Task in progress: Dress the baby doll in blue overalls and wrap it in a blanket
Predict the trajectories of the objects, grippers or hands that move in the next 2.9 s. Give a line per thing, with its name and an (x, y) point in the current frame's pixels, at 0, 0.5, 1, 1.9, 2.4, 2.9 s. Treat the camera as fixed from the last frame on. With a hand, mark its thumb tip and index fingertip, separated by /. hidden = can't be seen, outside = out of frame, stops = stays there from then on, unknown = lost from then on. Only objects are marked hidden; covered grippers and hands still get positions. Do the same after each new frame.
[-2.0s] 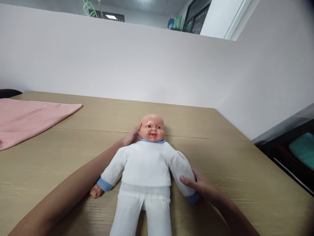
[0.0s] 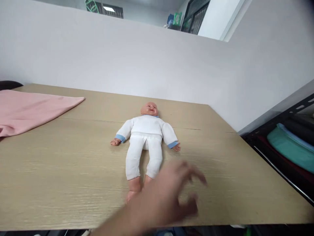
blue overalls: hidden hidden outside (147, 192) (152, 178) (150, 187)

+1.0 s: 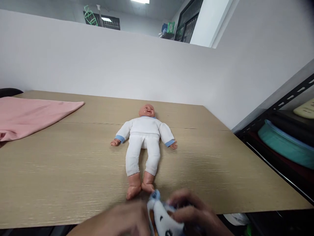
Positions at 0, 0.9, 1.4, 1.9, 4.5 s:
blue overalls: (163, 218) (145, 178) (150, 170) (148, 177) (134, 191)
left hand: (128, 212)/(155, 171) (136, 145)/(138, 143) (141, 169)/(143, 150) (134, 183)/(133, 187) (123, 196)/(128, 176)
right hand: (180, 225)/(170, 224) (155, 177)/(155, 162) (153, 170)/(150, 154) unknown

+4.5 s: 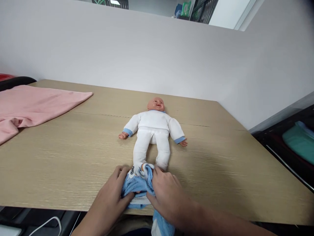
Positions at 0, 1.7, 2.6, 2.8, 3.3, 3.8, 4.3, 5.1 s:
blue overalls: (142, 187) (150, 164) (160, 163) (161, 164) (162, 163) (161, 166) (167, 169) (166, 179)
left hand: (131, 191)/(136, 171) (147, 160)/(152, 139) (168, 160)/(174, 160) (161, 173)/(171, 166) (165, 159)/(167, 162) (154, 173)/(158, 167) (162, 166)/(165, 160) (165, 174)/(170, 160)

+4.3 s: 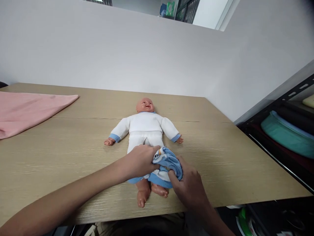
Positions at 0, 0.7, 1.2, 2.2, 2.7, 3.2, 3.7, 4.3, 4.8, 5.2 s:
baby doll in white clothes: (146, 131) (148, 132) (149, 131) (148, 130) (148, 127) (148, 125) (145, 124) stops
blue overalls: (162, 167) (162, 177) (168, 175) (154, 162) (153, 156) (151, 154) (145, 144) (147, 149) (144, 141) (145, 144)
left hand: (157, 165)/(159, 158) (160, 172)/(164, 158) (164, 171)/(172, 151) unknown
right hand: (173, 170)/(169, 164) (168, 185)/(173, 169) (175, 175)/(181, 161) (172, 162)/(168, 152) (164, 140)/(163, 141) (158, 139)/(158, 137) (155, 123)/(157, 127) (165, 132)/(163, 136) (156, 129)/(160, 131) (160, 132)/(162, 137)

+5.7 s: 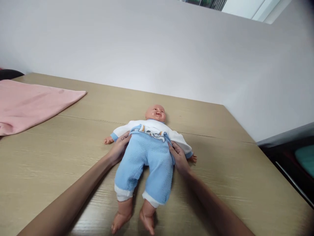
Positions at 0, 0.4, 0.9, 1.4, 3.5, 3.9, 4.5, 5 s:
left hand: (136, 136)/(138, 133) (132, 138)/(135, 140) (132, 131)/(133, 133) (126, 133)/(126, 133) (134, 119)/(134, 121) unknown
right hand: (168, 143)/(165, 145) (170, 142)/(170, 140) (163, 131)/(165, 126) unknown

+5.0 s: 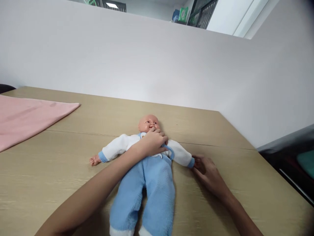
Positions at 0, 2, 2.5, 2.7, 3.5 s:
blue overalls: (146, 178) (152, 178) stops
left hand: (169, 151)/(167, 146) (160, 138)/(164, 135) (159, 138)/(164, 135) (168, 142)/(169, 132) (178, 154)/(175, 152)
right hand: (193, 167)/(193, 157) (165, 147)/(166, 137) (185, 159)/(182, 154) (184, 157)/(185, 151) (181, 158)/(183, 155)

